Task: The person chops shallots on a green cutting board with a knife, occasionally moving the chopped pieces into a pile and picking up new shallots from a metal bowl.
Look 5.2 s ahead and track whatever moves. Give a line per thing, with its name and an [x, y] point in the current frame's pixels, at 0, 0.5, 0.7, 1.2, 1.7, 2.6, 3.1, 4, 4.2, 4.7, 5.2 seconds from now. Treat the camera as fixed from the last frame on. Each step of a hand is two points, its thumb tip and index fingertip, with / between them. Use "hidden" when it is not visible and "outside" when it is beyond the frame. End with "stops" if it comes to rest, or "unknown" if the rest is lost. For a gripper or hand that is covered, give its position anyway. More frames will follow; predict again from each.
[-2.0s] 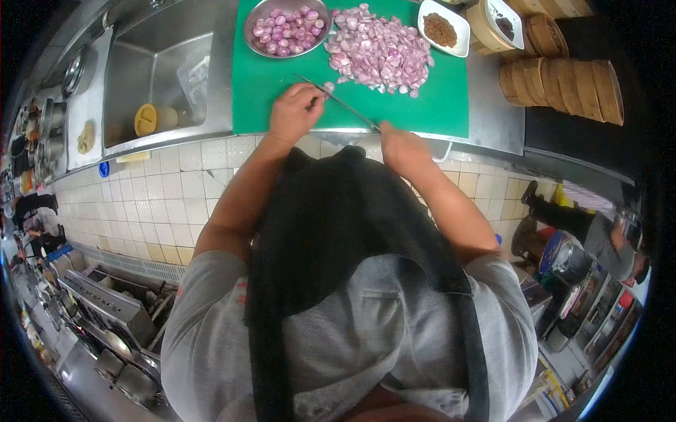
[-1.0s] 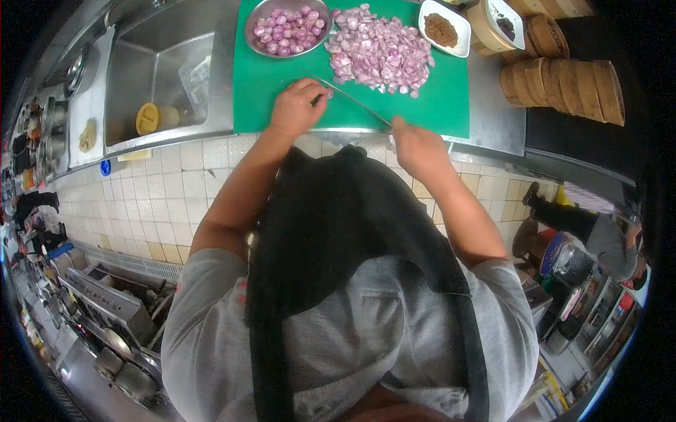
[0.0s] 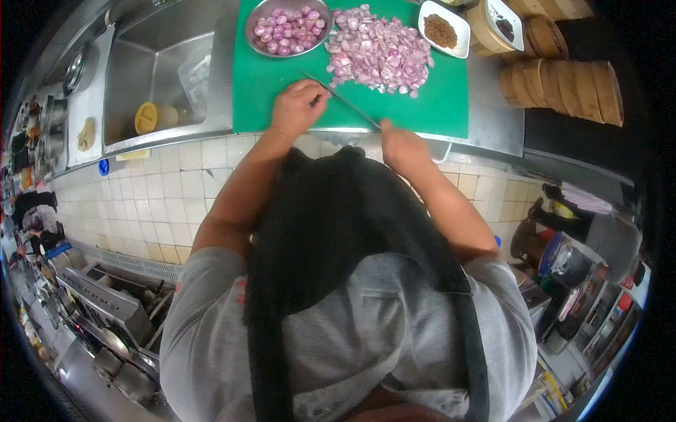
kitchen knife: [344, 101] [343, 100] [343, 99] [345, 101] [341, 101] [348, 92] [374, 83] [457, 83] [441, 95] [381, 108] [365, 111]
peeled shallot: hidden hidden hidden hidden hidden hidden hidden hidden hidden [317, 13] [311, 93]
left hand: [322, 94]/[322, 92] [322, 94]/[322, 92] [322, 94]/[321, 92] [322, 95]/[321, 93] [322, 95]/[321, 93] [321, 94]/[321, 92] [319, 96]/[314, 80] [341, 39]/[341, 34] [316, 17]/[316, 13] [319, 14]/[308, 8] [310, 99]/[310, 91]
right hand: [389, 135]/[386, 129] [389, 135]/[386, 130] [387, 136]/[384, 130] [390, 140]/[392, 136] [383, 135]/[383, 132] [383, 128]/[386, 124] [411, 111]/[415, 102] [492, 145]/[501, 133] [469, 149]/[477, 141] [422, 145]/[423, 147] [400, 147]/[405, 140]

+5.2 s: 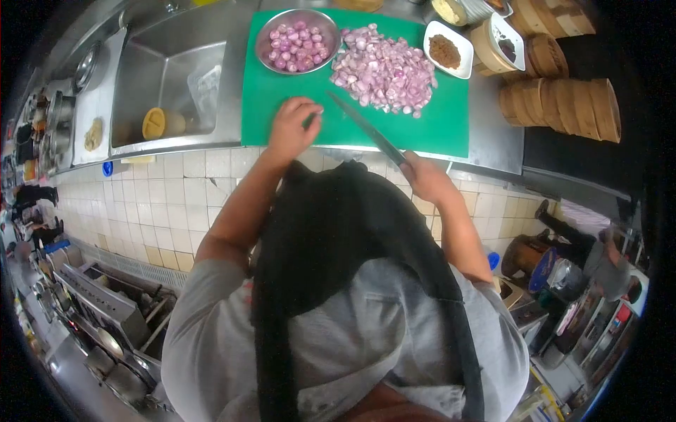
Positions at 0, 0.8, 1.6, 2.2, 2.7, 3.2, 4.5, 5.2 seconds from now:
kitchen knife: [370, 130] [341, 116] [338, 117] [349, 110] [346, 118] [342, 116] [347, 117] [355, 113]
right hand: [403, 166]/[407, 159] [386, 151]/[381, 143] [380, 149]/[376, 144] [389, 148]/[387, 142] [386, 150]/[383, 144] [384, 148]/[380, 142] [388, 149]/[385, 143] [385, 143]/[385, 137]

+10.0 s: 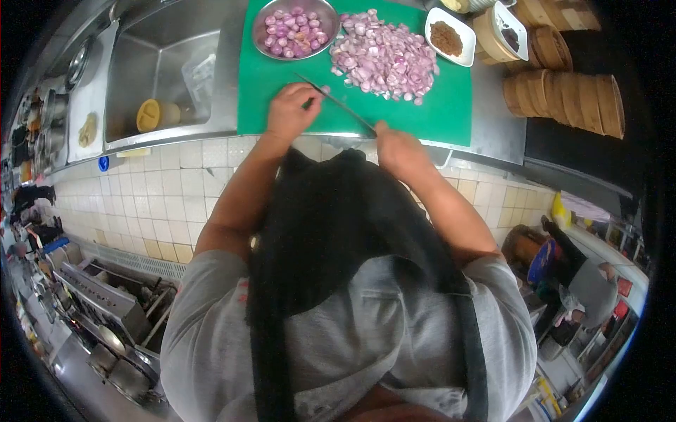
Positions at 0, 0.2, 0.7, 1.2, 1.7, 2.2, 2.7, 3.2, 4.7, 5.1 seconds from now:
kitchen knife: [341, 104] [347, 106] [350, 104] [345, 106] [345, 105] [353, 97] [348, 103] [350, 111] [408, 135] [383, 112]
left hand: [317, 98]/[316, 96] [319, 97]/[320, 94] [323, 99]/[322, 98] [321, 98]/[321, 98] [322, 97]/[321, 97] [326, 95]/[324, 96] [323, 95]/[323, 95] [309, 98]/[307, 94] [301, 21]/[307, 15] [310, 20]/[308, 11]
right hand: [384, 137]/[381, 134] [383, 137]/[385, 131] [393, 138]/[393, 133] [388, 140]/[385, 133] [387, 140]/[385, 134] [387, 134]/[391, 129] [391, 137]/[389, 132] [391, 143]/[393, 137] [447, 175]/[448, 168] [418, 149]/[418, 144]

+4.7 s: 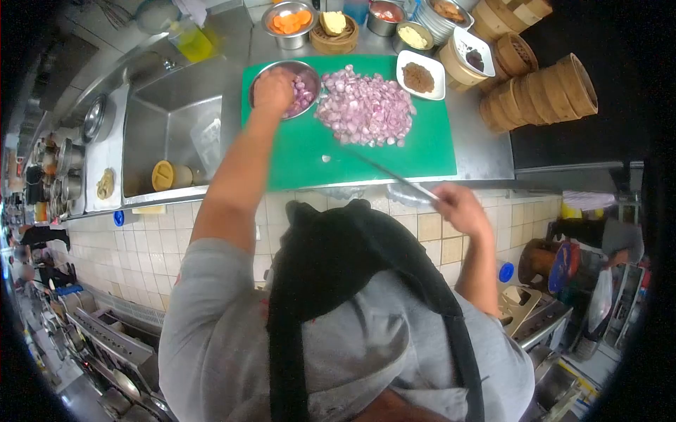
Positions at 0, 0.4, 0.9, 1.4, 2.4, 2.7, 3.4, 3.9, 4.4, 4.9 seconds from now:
kitchen knife: [393, 175] [370, 159] [349, 163] [342, 159] [330, 156] [343, 150] [338, 155] stops
peeled shallot: hidden [291, 84] [309, 150] [308, 145] [310, 144] [315, 145] stops
left hand: [289, 87]/[293, 80] [295, 85]/[292, 77] [308, 155]/[309, 149] [306, 151]/[305, 148] [304, 150]/[305, 148] [311, 149]/[311, 146] stops
right hand: [434, 204]/[434, 198] [406, 187]/[405, 182] [385, 190]/[385, 182] [389, 186]/[384, 178] [373, 181]/[369, 174] [380, 176]/[378, 169] [380, 179]/[376, 173] stops

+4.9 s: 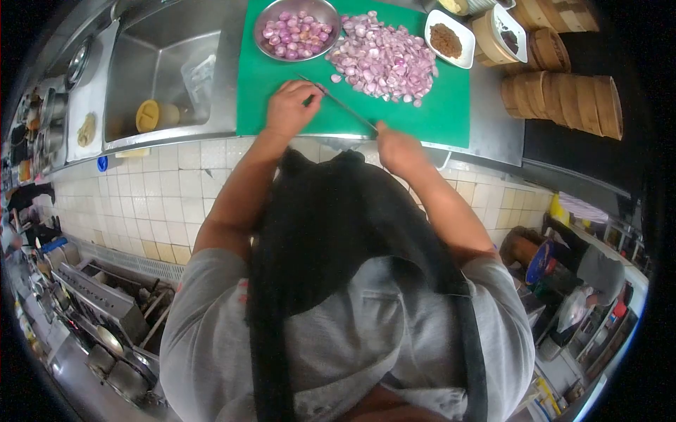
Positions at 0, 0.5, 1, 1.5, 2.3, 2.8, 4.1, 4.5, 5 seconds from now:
kitchen knife: [344, 105] [355, 101] [349, 104] [346, 105] [382, 98] [432, 98] [372, 136] [382, 129] [381, 127]
peeled shallot: hidden hidden hidden hidden hidden hidden hidden [317, 48] [292, 98]
left hand: [317, 94]/[316, 94] [322, 92]/[321, 91] [321, 92]/[320, 92] [319, 90]/[318, 91] [307, 97]/[305, 85] [387, 108]/[390, 65] [291, 16]/[285, 10] [320, 55]/[313, 44] [293, 105]/[289, 97]
right hand: [385, 138]/[382, 133] [390, 137]/[392, 132] [388, 138]/[385, 133] [386, 139]/[383, 135] [412, 127]/[417, 118] [470, 138]/[477, 122] [414, 173]/[422, 165] [415, 166]/[421, 163] [413, 162]/[416, 161]

